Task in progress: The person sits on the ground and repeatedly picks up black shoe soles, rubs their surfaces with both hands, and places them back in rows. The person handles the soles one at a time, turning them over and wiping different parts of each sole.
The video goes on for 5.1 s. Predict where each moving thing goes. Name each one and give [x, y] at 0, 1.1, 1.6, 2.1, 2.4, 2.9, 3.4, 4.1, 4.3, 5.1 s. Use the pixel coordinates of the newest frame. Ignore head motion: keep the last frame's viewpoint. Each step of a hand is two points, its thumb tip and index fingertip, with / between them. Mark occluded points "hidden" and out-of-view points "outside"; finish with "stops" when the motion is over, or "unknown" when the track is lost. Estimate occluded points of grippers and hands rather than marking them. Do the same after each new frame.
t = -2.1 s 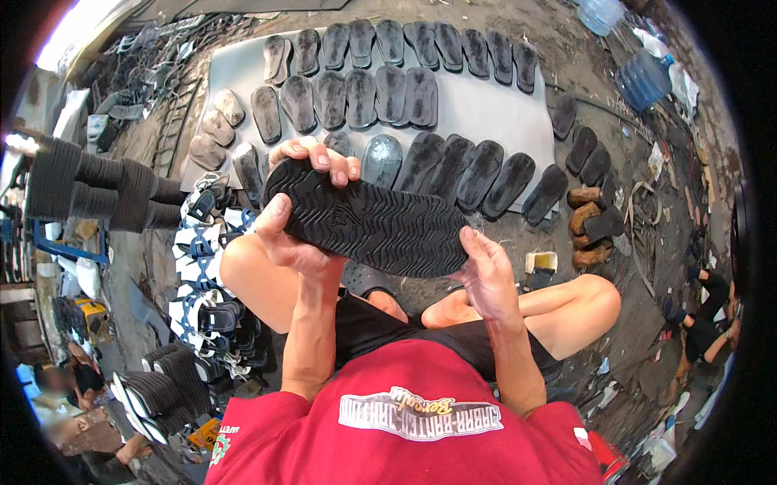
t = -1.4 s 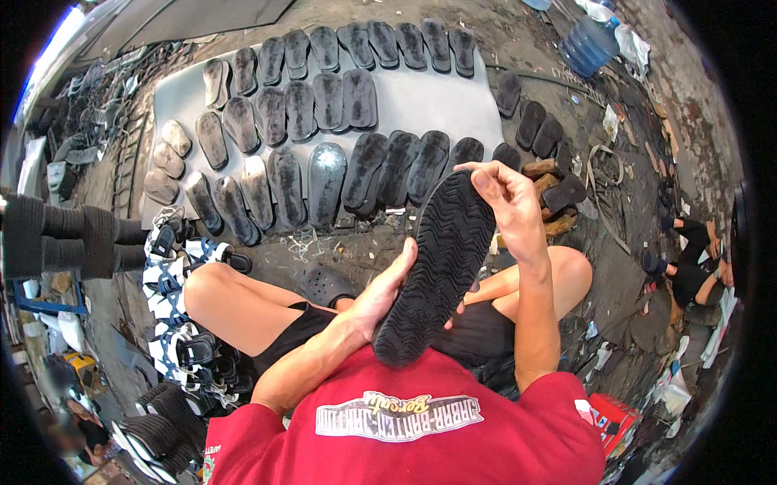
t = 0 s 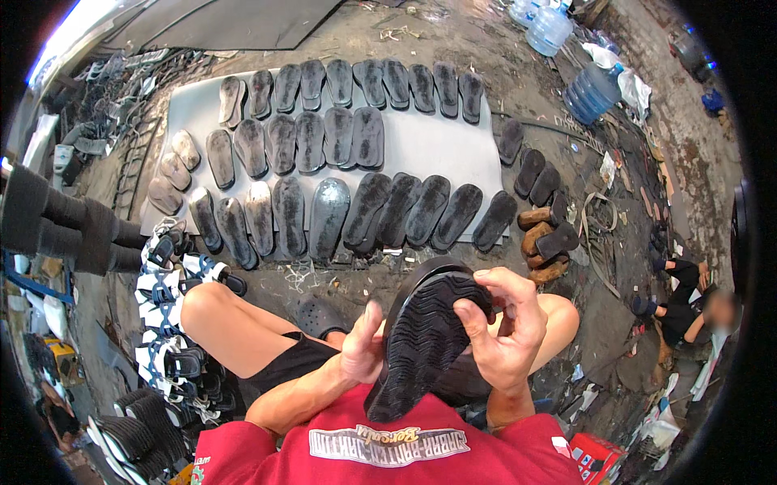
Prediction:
black treaded shoe sole: [425, 337] [415, 342] [414, 347] [415, 346] [412, 346] [411, 346] [402, 298] [393, 308] [390, 314] [385, 294]
left hand: [366, 302]/[452, 302] [362, 287]/[444, 270] [369, 297]/[453, 269] [365, 300]/[449, 275] [368, 305]/[448, 282] [371, 329]/[454, 284] [366, 267]/[362, 227] [355, 258]/[377, 270] [366, 258]/[378, 266] [352, 193]/[369, 226]
right hand: [453, 307]/[479, 277] [438, 316]/[459, 281] [442, 337]/[462, 296] [441, 322]/[457, 289] [437, 322]/[455, 291] [441, 318]/[460, 289] [405, 285]/[456, 254] [393, 270]/[414, 246] [391, 273]/[408, 253] [381, 212]/[386, 229]

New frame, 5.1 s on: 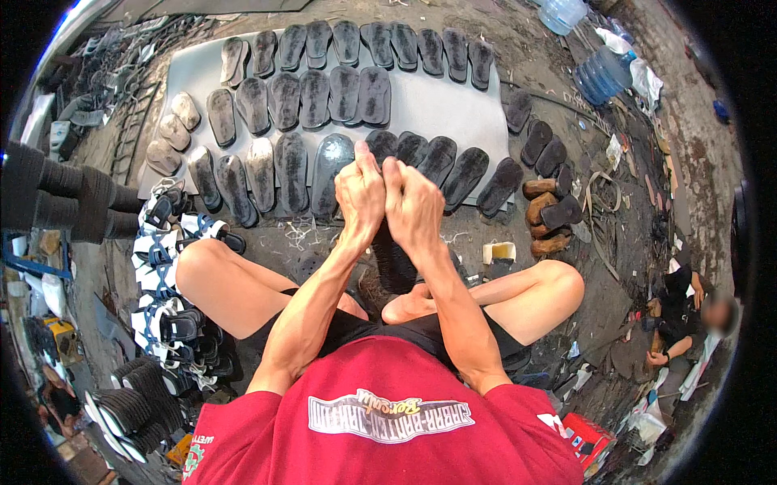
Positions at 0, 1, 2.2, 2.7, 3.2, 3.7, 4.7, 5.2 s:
black treaded shoe sole: [391, 249] [400, 172] [565, 302] hidden hidden hidden hidden hidden
thin black treaded outsole: [374, 95] [374, 95] [374, 95] [374, 95] [389, 91] [421, 129] [492, 236] [455, 254]
smooth black sandal sole: hidden hidden hidden hidden [397, 103] [425, 150] [361, 199] [342, 221]
left hand: [360, 143]/[377, 179] [375, 185]/[378, 203] [448, 227]/[431, 237] [365, 181]/[364, 201] [373, 170]/[370, 182] [419, 187]/[420, 140] [323, 184]/[367, 153] [280, 172]/[320, 143]
right hand: [391, 162]/[394, 181] [434, 183]/[419, 196] [559, 300]/[570, 307] [524, 165]/[522, 161] [383, 111]/[399, 116] [455, 172]/[447, 153] [494, 217]/[473, 193] [488, 218]/[444, 205]

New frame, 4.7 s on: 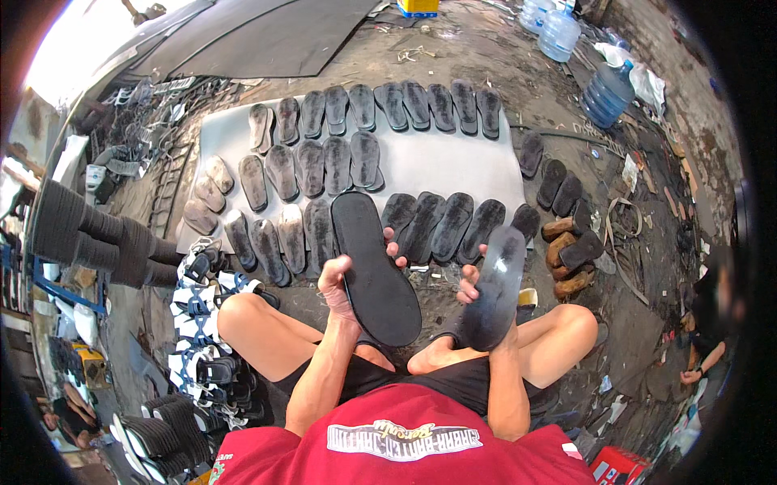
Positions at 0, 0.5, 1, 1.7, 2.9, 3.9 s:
thin black treaded outsole: [495, 289] [466, 307] [464, 267] [394, 296] [385, 298] [459, 330]
smooth black sandal sole: [374, 267] [360, 286] [374, 295] [378, 307] [378, 312] [455, 293]
left hand: [339, 256]/[378, 224] [304, 244]/[337, 217] [310, 242]/[345, 211] [342, 260]/[387, 215] [382, 257]/[389, 225] [433, 316]/[487, 341]
right hand: [502, 268]/[482, 247] [499, 268]/[456, 261] [494, 271]/[466, 244] [392, 354]/[409, 307] [397, 346]/[403, 289] [507, 268]/[508, 265]

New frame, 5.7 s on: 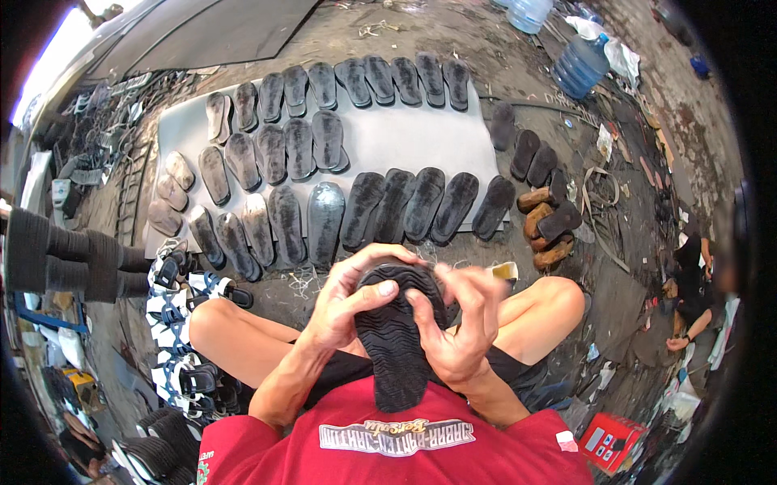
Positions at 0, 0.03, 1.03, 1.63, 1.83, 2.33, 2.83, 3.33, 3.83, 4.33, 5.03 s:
thin black treaded outsole: [396, 333] [394, 334] [392, 271] [393, 216] [386, 192] [422, 187] [626, 303] [566, 315] [569, 299] hidden hidden
smooth black sandal sole: hidden hidden hidden hidden hidden [433, 186] [629, 304] [568, 315] [571, 299] hidden hidden
left hand: [393, 284]/[410, 255] [388, 280]/[404, 254] [344, 207]/[362, 221] [354, 227]/[362, 218] [359, 221]/[374, 242] [390, 215]/[409, 218] [446, 248]/[449, 259] [407, 254]/[409, 263] [400, 252]/[404, 259] [392, 244]/[392, 243] [358, 209]/[370, 227]
right hand: [413, 292]/[447, 263] [415, 286]/[457, 255] [419, 202]/[409, 229] [429, 228]/[417, 243] [430, 236]/[418, 252] [438, 242]/[446, 215] [603, 294]/[623, 304] [568, 309]/[560, 328] [567, 296]/[559, 319] [504, 180]/[503, 184] [350, 152]/[367, 154]

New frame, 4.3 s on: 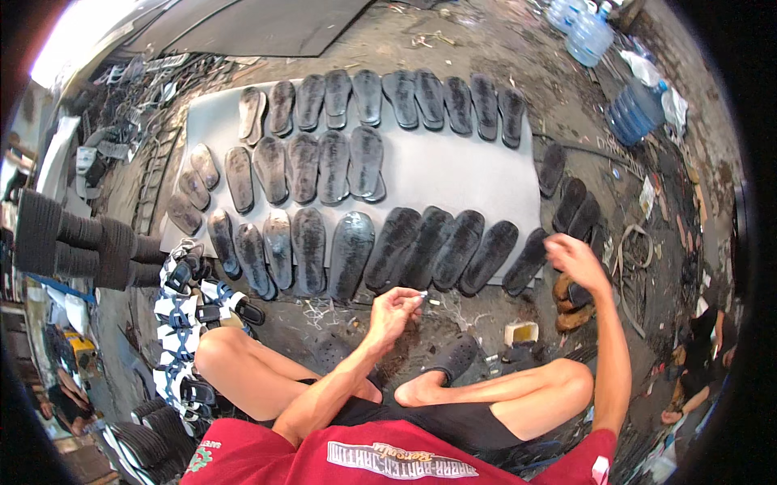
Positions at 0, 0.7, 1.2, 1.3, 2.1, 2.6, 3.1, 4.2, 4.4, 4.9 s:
thin black treaded outsole: [364, 161] [364, 161] [386, 158] [397, 164] [424, 342] [478, 347] [429, 405] [383, 416] [382, 413] [374, 398]
smooth black sandal sole: [374, 182] [374, 182] [377, 164] [385, 169] [409, 363] [331, 424] [298, 471] [317, 482] [316, 478] [323, 466]
left hand: [421, 297]/[422, 295] [393, 255]/[402, 277] [391, 258]/[382, 259] [392, 259]/[367, 243] [445, 329]/[421, 291] [298, 303]/[367, 267] [265, 338]/[324, 266] [323, 378]/[380, 282] [326, 372]/[383, 286] [333, 349]/[358, 279]
right hand: [551, 249]/[549, 251] [394, 178]/[411, 182] [393, 166]/[397, 173] [402, 173]/[411, 172] [444, 353]/[441, 323] [501, 317]/[462, 323] [455, 398]/[440, 346] [382, 419]/[402, 382] [383, 417]/[403, 376] [409, 395]/[433, 345]

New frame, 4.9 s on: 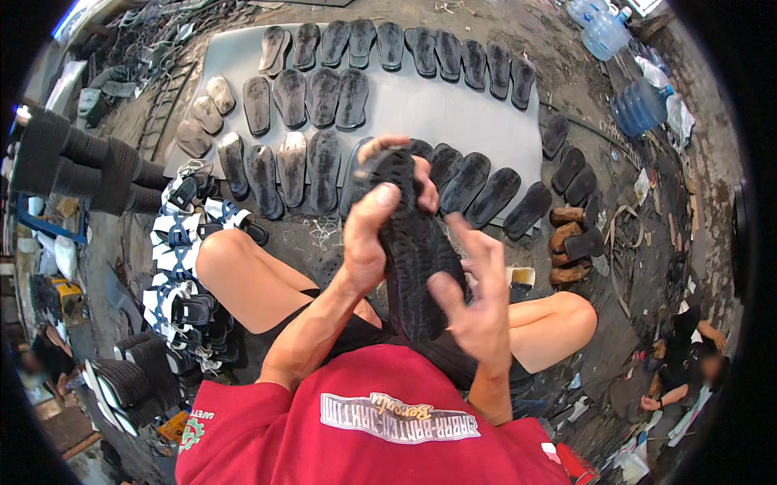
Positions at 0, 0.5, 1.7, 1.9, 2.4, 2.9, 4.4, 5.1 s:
thin black treaded outsole: [415, 249] [460, 275] [470, 299] [454, 297] [437, 300] [451, 257] [475, 166] [593, 373]
smooth black sandal sole: [395, 267] [460, 259] [469, 277] hidden hidden hidden hidden [595, 375]
left hand: [380, 189]/[401, 139] [352, 204]/[442, 222] [437, 270]/[478, 305] [449, 233]/[485, 251] [436, 234]/[456, 258] [470, 182]/[455, 210] [430, 186]/[431, 208] [460, 204]/[450, 231]
right hand: [433, 278]/[456, 227] [526, 240]/[526, 237] [516, 264]/[529, 253] [481, 265]/[506, 248] [482, 262]/[481, 256] [484, 201]/[467, 222] [490, 219]/[464, 224] [584, 359]/[588, 375]

